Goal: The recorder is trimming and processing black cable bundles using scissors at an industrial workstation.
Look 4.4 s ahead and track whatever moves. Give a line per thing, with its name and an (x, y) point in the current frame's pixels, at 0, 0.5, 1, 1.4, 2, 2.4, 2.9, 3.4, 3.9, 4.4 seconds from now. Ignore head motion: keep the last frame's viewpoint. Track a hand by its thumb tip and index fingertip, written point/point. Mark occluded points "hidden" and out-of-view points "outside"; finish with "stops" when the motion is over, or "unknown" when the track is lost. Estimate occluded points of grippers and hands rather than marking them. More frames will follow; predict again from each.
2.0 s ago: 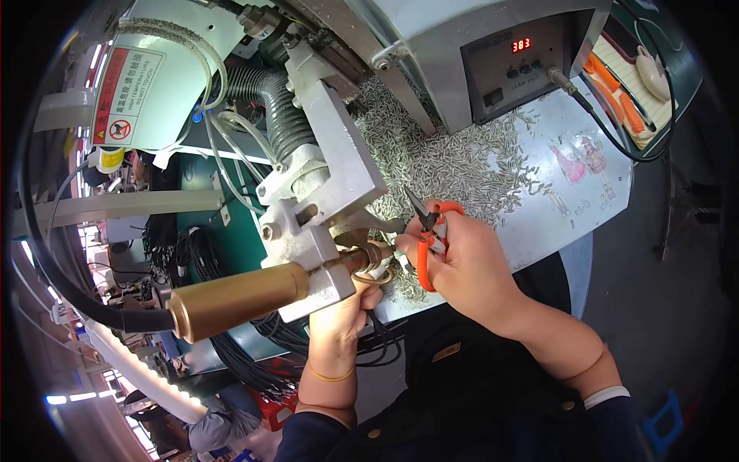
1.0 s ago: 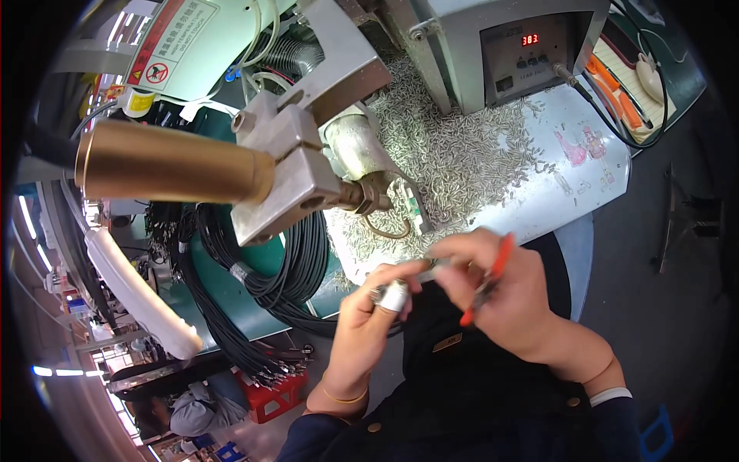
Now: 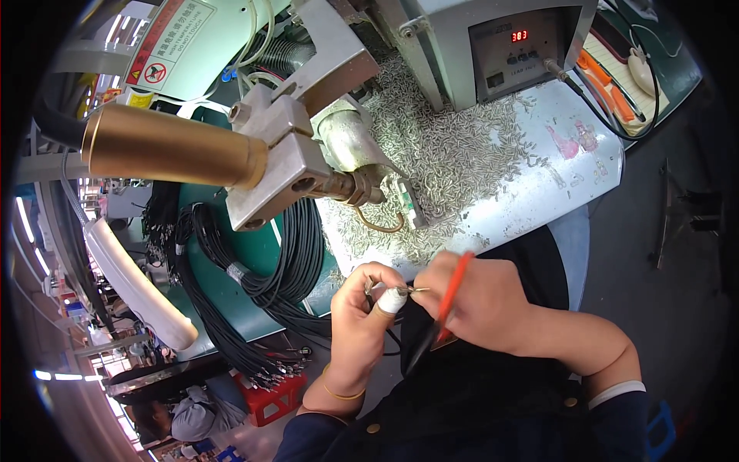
orange-handled scissors: (445, 314) (450, 338) (478, 324) (447, 301) (455, 206) (438, 193) (440, 194) (479, 243) (487, 241) (439, 193)
few black cables with connectors: (387, 296) (387, 300) (392, 294) (386, 298) (380, 225) (385, 216) (387, 217) (380, 274) (373, 245) (387, 219)
left hand: (403, 289)/(393, 281) (414, 302)/(406, 293) (412, 298)/(409, 286) (411, 299)/(399, 282) (388, 218)/(384, 213) (384, 223)/(378, 208) (388, 223)/(384, 211) (399, 280)/(393, 263) (393, 249)/(391, 241) (386, 221)/(382, 210)
right hand: (416, 298)/(422, 290) (444, 296)/(427, 282) (435, 294)/(445, 283) (435, 315)/(466, 301) (426, 213)/(441, 222) (415, 203)/(426, 202) (416, 207)/(425, 209) (424, 260)/(428, 263) (446, 246)/(447, 249) (416, 202)/(428, 201)

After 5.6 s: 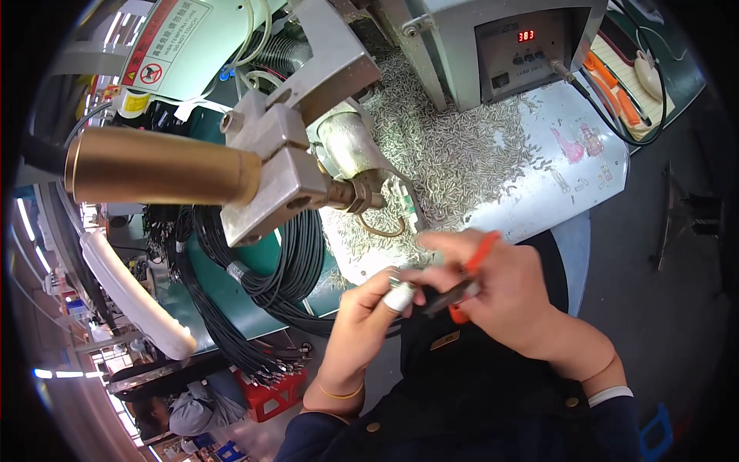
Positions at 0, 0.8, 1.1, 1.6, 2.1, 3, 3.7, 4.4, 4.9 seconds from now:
orange-handled scissors: (468, 284) (475, 277) (477, 260) (445, 188) (443, 198) (479, 249) (537, 265) (364, 313) (304, 270)
few black cables with connectors: (400, 286) (395, 298) (378, 254) (384, 226) (386, 230) (401, 276) (469, 259) hidden hidden
bundle of black cables with connectors: (303, 249) (303, 249) (303, 249) (303, 249) (303, 249) (303, 249) (303, 249) (240, 267) (267, 198)
left hand: (408, 290)/(420, 271) (406, 298)/(401, 283) (391, 253)/(389, 241) (386, 222)/(385, 212) (385, 226)/(378, 219) (396, 286)/(397, 268) (377, 274)/(361, 252) (246, 252)/(251, 246) (277, 141)/(292, 139)
right hand: (453, 253)/(454, 239) (429, 284)/(425, 281) (444, 251)/(445, 242) (419, 204)/(429, 208) (415, 211)/(426, 212) (427, 263)/(427, 262) (500, 245)/(501, 227) (338, 296)/(327, 278) (289, 273)/(294, 262)

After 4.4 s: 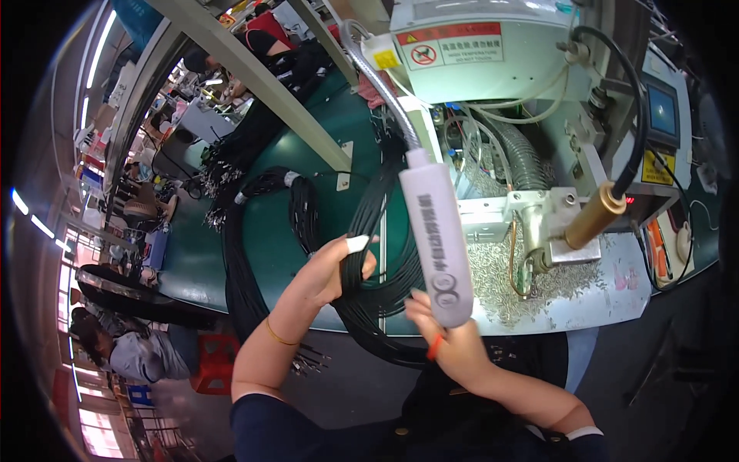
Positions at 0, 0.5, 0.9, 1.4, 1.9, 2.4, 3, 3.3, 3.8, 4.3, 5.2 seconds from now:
orange-handled scissors: (436, 344) (382, 286) (400, 285) (401, 291) (377, 286) (372, 367) (431, 381) (429, 383) (451, 383) (564, 415) (518, 407)
bundle of black cables with connectors: (356, 256) (392, 209) (331, 200) (345, 203) (232, 296) (295, 311) (313, 373) (344, 365) (338, 366) (402, 397) (497, 393)
left hand: (359, 246)/(363, 243) (416, 167)/(426, 173) (337, 151)/(358, 160) (348, 151)/(365, 151) (156, 281)/(159, 266) (292, 281)/(302, 263) (309, 342)/(321, 317) (382, 355)/(391, 331) (369, 358)/(361, 345) (443, 395)/(448, 372) (502, 378)/(509, 359)
right hand: (422, 322)/(416, 303) (369, 283)/(374, 275) (383, 275)/(384, 258) (377, 287)/(382, 263) (379, 289)/(379, 277) (355, 374)/(359, 352) (396, 373)/(393, 367) (401, 372)/(401, 366) (427, 381)/(424, 375) (525, 413)/(525, 367) (496, 408)/(495, 371)

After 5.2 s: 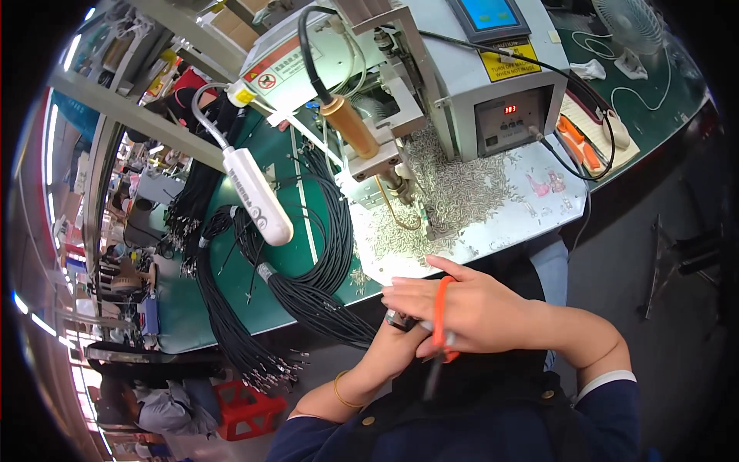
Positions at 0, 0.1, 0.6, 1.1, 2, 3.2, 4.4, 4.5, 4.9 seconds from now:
orange-handled scissors: (441, 333) (492, 287) (456, 308) (453, 303) (457, 313) (441, 305) (440, 221) stops
bundle of black cables with connectors: (401, 320) (402, 305) (391, 280) (380, 294) (385, 285) (375, 293) (394, 274) stops
left hand: (434, 315)/(437, 296) (427, 308)/(434, 291) (409, 286)/(418, 269) (413, 296)/(412, 287) (418, 290)/(418, 281) (405, 289)/(397, 280) (403, 233)/(403, 228) stops
right hand: (420, 340)/(394, 300) (443, 289)/(434, 250) (440, 272)/(436, 249) (441, 290)/(431, 276) (438, 284)/(438, 269) (424, 314)/(454, 303) (426, 221)/(436, 227) stops

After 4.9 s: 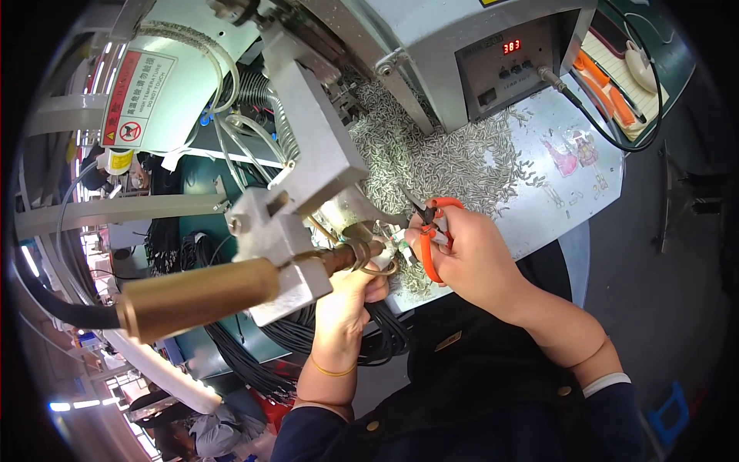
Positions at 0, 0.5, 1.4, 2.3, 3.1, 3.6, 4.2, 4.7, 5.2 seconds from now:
orange-handled scissors: (431, 226) (463, 303) (448, 347) (473, 337) (463, 300) (427, 221) (431, 228) (470, 285) (459, 305)
bundle of black cables with connectors: (380, 312) (363, 316) (363, 325) (366, 335) (361, 282) (381, 309) (380, 311) (354, 317) (367, 336)
left hand: (380, 253)/(384, 243) (397, 304)/(399, 286) (400, 322)/(397, 310) (409, 328)/(395, 316) (387, 275)/(384, 265) (379, 247)/(379, 234) (382, 251)/(382, 244) (396, 309)/(398, 289) (408, 324)/(406, 311)
right hand: (410, 237)/(423, 232) (435, 277)/(443, 271) (422, 322)/(410, 308) (433, 321)/(432, 314) (433, 295)/(446, 306) (408, 232)/(419, 229) (410, 238)/(421, 232) (429, 292)/(434, 287) (428, 312)/(436, 306)

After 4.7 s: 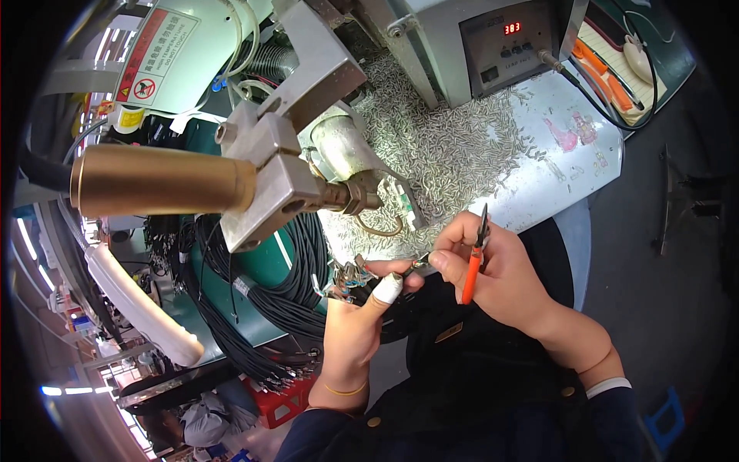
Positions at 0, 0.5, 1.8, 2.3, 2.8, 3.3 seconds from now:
orange-handled scissors: (476, 254) (464, 277) (447, 300) (467, 246) (434, 192) (435, 195)
bundle of black cables with connectors: (356, 286) (368, 308) (355, 300) (366, 251) (383, 279) (383, 282)
left hand: (399, 280)/(401, 261) (411, 298)/(409, 285) (404, 297)/(394, 284) (387, 230)/(384, 220) (385, 218)/(381, 210) (384, 226)/(382, 212)
right hand: (434, 259)/(439, 256) (432, 283)/(440, 279) (437, 301)/(455, 290) (435, 248)/(452, 261) (414, 199)/(425, 201) (413, 207)/(426, 207)

